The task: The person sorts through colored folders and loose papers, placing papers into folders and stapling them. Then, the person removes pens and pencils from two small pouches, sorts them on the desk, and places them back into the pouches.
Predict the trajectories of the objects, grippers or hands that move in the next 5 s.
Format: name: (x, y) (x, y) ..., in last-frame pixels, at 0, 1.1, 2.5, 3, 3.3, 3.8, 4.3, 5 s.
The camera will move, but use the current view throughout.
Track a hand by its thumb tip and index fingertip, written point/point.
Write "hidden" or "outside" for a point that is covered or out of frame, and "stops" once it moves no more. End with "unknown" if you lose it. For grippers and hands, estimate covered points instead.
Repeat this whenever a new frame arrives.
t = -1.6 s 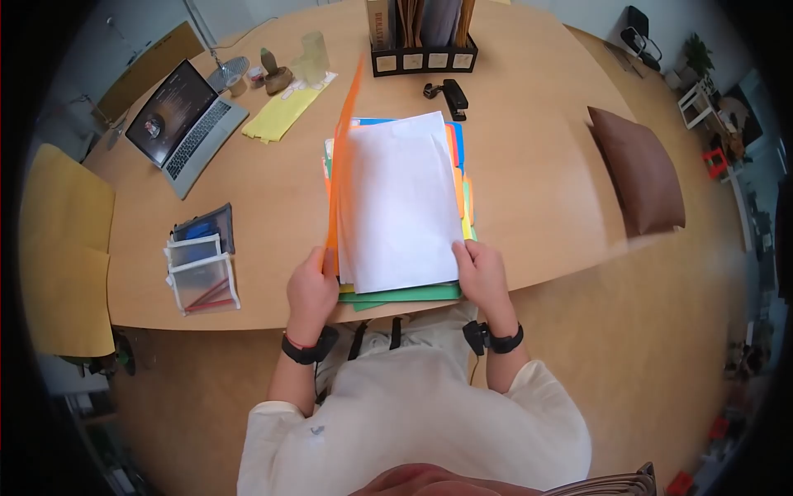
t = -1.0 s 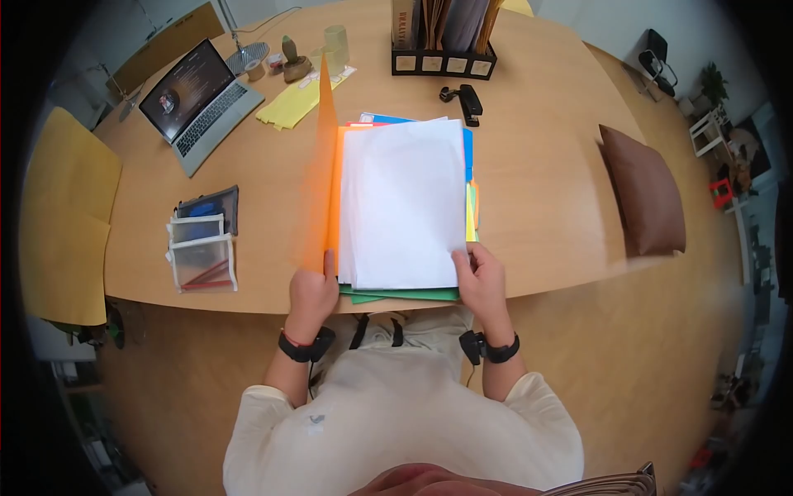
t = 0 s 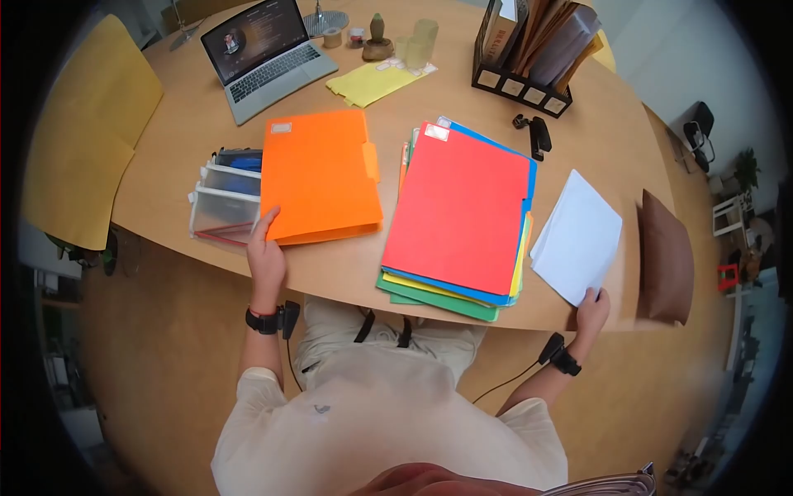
orange folder: (320, 176) (337, 195) stops
red folder: (461, 211) (461, 211) (464, 196) (406, 191) (390, 187) (344, 189) (332, 166) (332, 166)
blue folder: (530, 180) (530, 180) (530, 180) (530, 180) (530, 180) (530, 180) (530, 180) (413, 188)
white paper sheets: hidden hidden (462, 259) (469, 218) (522, 215) (575, 236) (596, 248) (596, 248)
clear mesh pouch with white trim: (230, 181) (202, 189) stops
left hand: (268, 244)/(278, 209) (280, 207)/(283, 186) (405, 254)/(399, 247) (387, 252)/(385, 259) (321, 230)/(326, 219) (278, 250)/(284, 226) (433, 265)/(421, 229) (401, 249)/(396, 254)
right hand: (592, 288)/(593, 290) (542, 281)/(555, 262) (509, 274)/(509, 272) (494, 278)/(501, 279) (556, 274)/(547, 282) (592, 283)/(596, 292) (517, 269)/(517, 269) (510, 267)/(519, 271)

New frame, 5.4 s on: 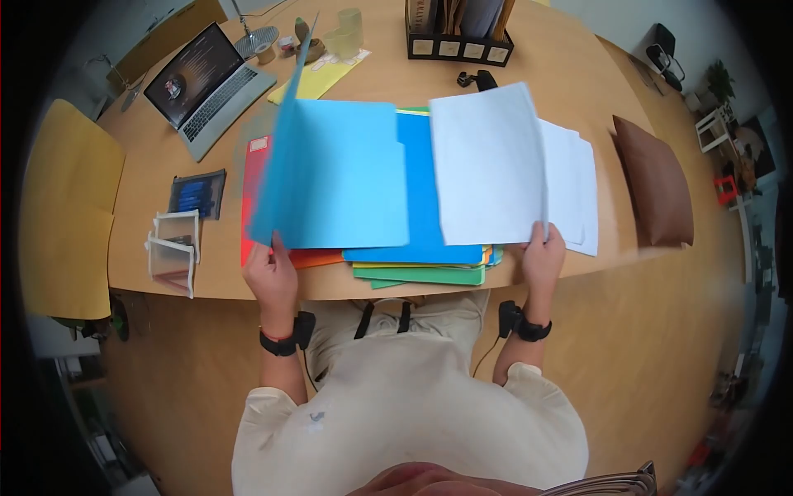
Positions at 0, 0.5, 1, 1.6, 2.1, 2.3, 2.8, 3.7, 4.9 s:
blue folder: (325, 174) (295, 196) stops
blue folder: (423, 192) (423, 192) (423, 192) (418, 196) (412, 182) (401, 169) (325, 188) stops
green folder: hidden hidden hidden hidden hidden hidden (421, 191) (421, 191) (417, 174)
white paper sheets: (489, 167) (538, 178) (543, 179) (543, 178) (543, 178) (543, 178) hidden hidden hidden
white paper sheets: hidden hidden hidden hidden (440, 242) (430, 220) (515, 177) (539, 179) (539, 179)
left hand: (277, 238)/(278, 227) (258, 269)/(257, 246) (388, 257)/(371, 225) (391, 275)/(372, 242) (377, 252)/(374, 243) (358, 247)/(357, 239) (261, 246)/(259, 229) (401, 264)/(386, 226) (371, 255)/(371, 249)
right hand: (537, 223)/(531, 230) (572, 229)/(572, 239) (578, 235)/(588, 237) (487, 238)/(487, 248) (481, 238)/(487, 251) (480, 241)/(486, 254) (560, 232)/(557, 241) (487, 240)/(486, 243) (482, 245)/(501, 232)

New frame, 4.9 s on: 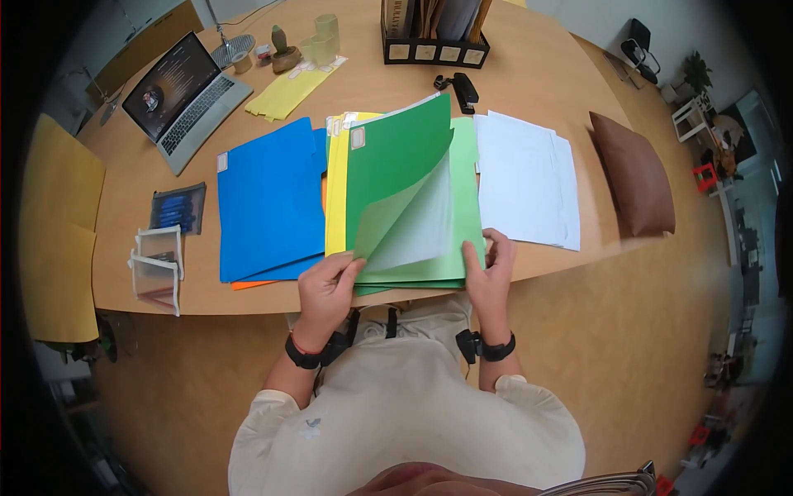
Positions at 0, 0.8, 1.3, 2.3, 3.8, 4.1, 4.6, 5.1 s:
green folder: (399, 180) (303, 192) (261, 199) (262, 204) hidden hidden hidden hidden
yellow folder: (336, 186) (336, 186) (336, 186) (387, 170) (262, 204) stops
yellow folder: hidden hidden hidden hidden (396, 189) (396, 189) (394, 180) (382, 173)
white paper sheets: (419, 226) (471, 176) (520, 179) (521, 179) hidden hidden hidden hidden
white paper sheets: hidden hidden hidden (412, 231) (526, 180) stops
left hand: (356, 263)/(356, 257) (249, 249)/(245, 244) (238, 274)/(243, 263) (351, 243)/(348, 235) (280, 261)/(271, 243) (384, 264)/(373, 238) (366, 260)/(367, 248) (356, 263)/(355, 254)
right hand: (466, 247)/(485, 232) (517, 236)/(516, 241) (559, 230)/(564, 237) (463, 239)/(469, 240) (558, 222)/(564, 227) (462, 233)/(468, 240) (452, 242)/(451, 238) (448, 247)/(450, 259)

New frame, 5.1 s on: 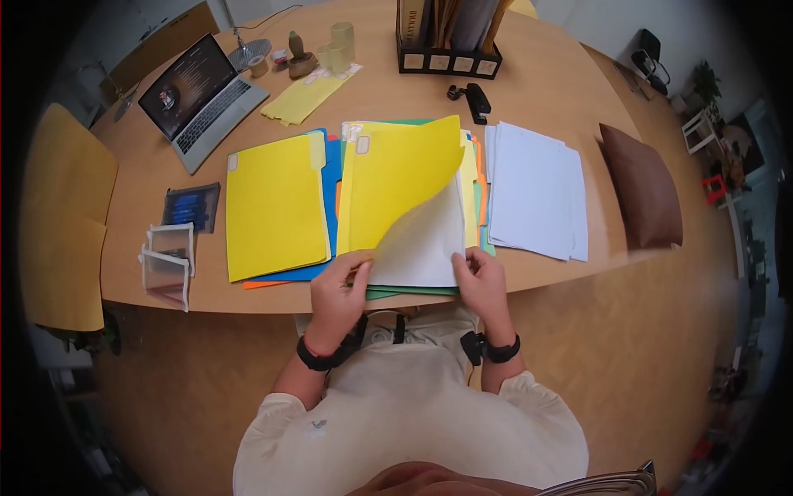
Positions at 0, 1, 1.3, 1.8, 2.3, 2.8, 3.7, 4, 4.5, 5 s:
yellow folder: (396, 180) (263, 209) (258, 210) (258, 210) (258, 210) hidden hidden hidden hidden hidden
yellow folder: hidden (399, 195) (399, 195) (395, 185) (323, 194) (278, 200) stops
green folder: hidden hidden hidden hidden hidden (402, 189) (402, 189) (408, 196) (391, 173) (315, 199)
white paper sheets: (424, 242) (526, 190) (526, 194) (526, 194) (526, 194) hidden hidden hidden hidden hidden
white paper sheets: hidden hidden hidden (417, 250) (429, 198) (528, 193) stops
white paper sheets: hidden hidden hidden hidden hidden hidden hidden hidden (426, 223) (489, 191)
left hand: (368, 267)/(367, 258) (251, 277)/(249, 264) (373, 266)/(367, 245) (371, 256)/(368, 244) (316, 259)/(316, 257) (253, 272)/(252, 258) (393, 260)/(377, 235) (393, 265)/(380, 246) (357, 257)/(358, 250) (244, 256)/(242, 243)
right hand: (458, 254)/(459, 266) (564, 239)/(571, 244) (472, 256)/(476, 259) (460, 257)/(459, 268) (481, 250)/(478, 254) (558, 245)/(558, 255) (469, 247)/(477, 243) (479, 248)/(479, 253) (473, 249)/(489, 240) (535, 243)/(534, 242)

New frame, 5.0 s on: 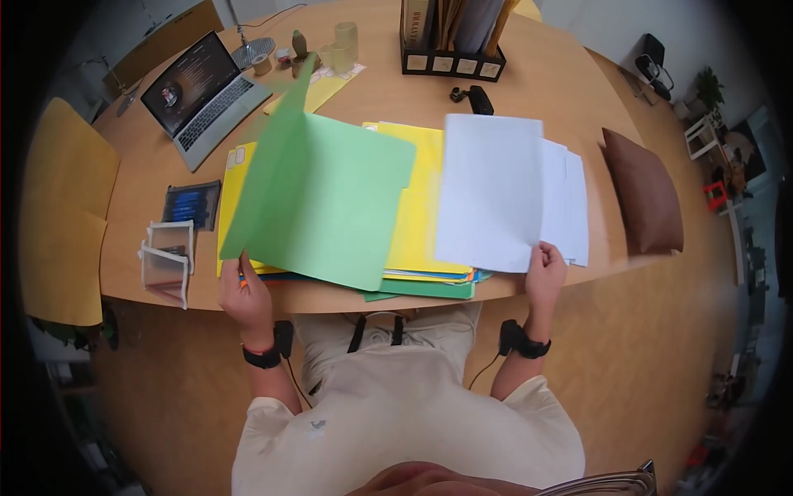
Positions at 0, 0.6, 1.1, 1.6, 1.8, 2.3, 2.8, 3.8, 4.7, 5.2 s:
green folder: (316, 198) (325, 169) stops
yellow folder: (419, 205) (419, 205) (410, 199) (406, 189) (396, 168) (313, 187) (269, 203) (307, 184) stops
blue folder: hidden hidden hidden hidden hidden (444, 260) (444, 260) (425, 216) (420, 205) (379, 193)
white paper sheets: (491, 193) (528, 197) (529, 198) (529, 198) (529, 198) hidden hidden hidden hidden hidden
white paper sheets: hidden hidden hidden (424, 255) (424, 229) (485, 193) (536, 197) stops
white paper sheets: hidden hidden hidden hidden hidden hidden hidden hidden (438, 273) (432, 224)
left hand: (243, 254)/(241, 242) (270, 262)/(263, 248) (385, 266)/(372, 238) (370, 261)/(365, 251) (353, 256)/(354, 252) (268, 255)/(268, 249) (242, 277)/(242, 265) (406, 286)/(397, 265) (391, 274)/(391, 268) (360, 271)/(352, 257)
right hand: (536, 247)/(534, 246) (563, 241)/(572, 241) (469, 251)/(472, 257) (471, 249)/(470, 259) (468, 252)/(480, 250) (519, 244)/(525, 238) (568, 244)/(578, 247) (505, 237)/(495, 252) (477, 249)/(478, 245) (475, 255)/(486, 265)

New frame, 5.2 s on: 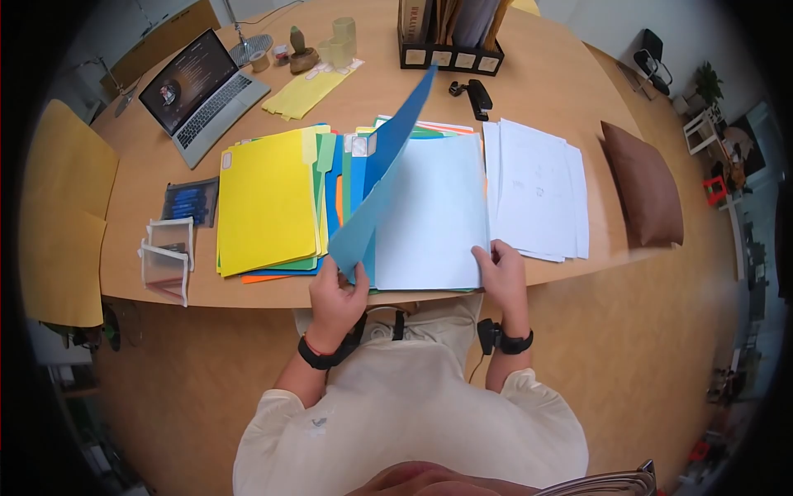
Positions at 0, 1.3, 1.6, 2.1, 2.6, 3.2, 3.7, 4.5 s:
blue folder: (378, 186) (258, 209) (258, 209) (258, 209) (258, 209) (258, 209) (258, 209) hidden
blue folder: (358, 186) (358, 186) (421, 214) (422, 205) (408, 191) (415, 201) (366, 213) (255, 206)
white paper sheets: (431, 217) (531, 189) (531, 189) (531, 189) (531, 189) (531, 189) (531, 189) hidden
white paper sheets: hidden (444, 282) (443, 289) (432, 257) (420, 222) (442, 254) (475, 187) (536, 192)
left hand: (359, 265)/(352, 251) (401, 282)/(389, 253) (404, 293)/(391, 265) (375, 269)/(373, 263) (369, 264)/(368, 262) (375, 271)/(375, 268) (287, 252)/(289, 243) (266, 266)/(266, 255)
right hand: (475, 248)/(486, 258) (478, 249)/(484, 258) (488, 245)/(493, 258) (486, 240)/(466, 258) (493, 236)/(459, 254) (481, 239)/(467, 263) (519, 238)/(514, 243) (577, 234)/(580, 235)

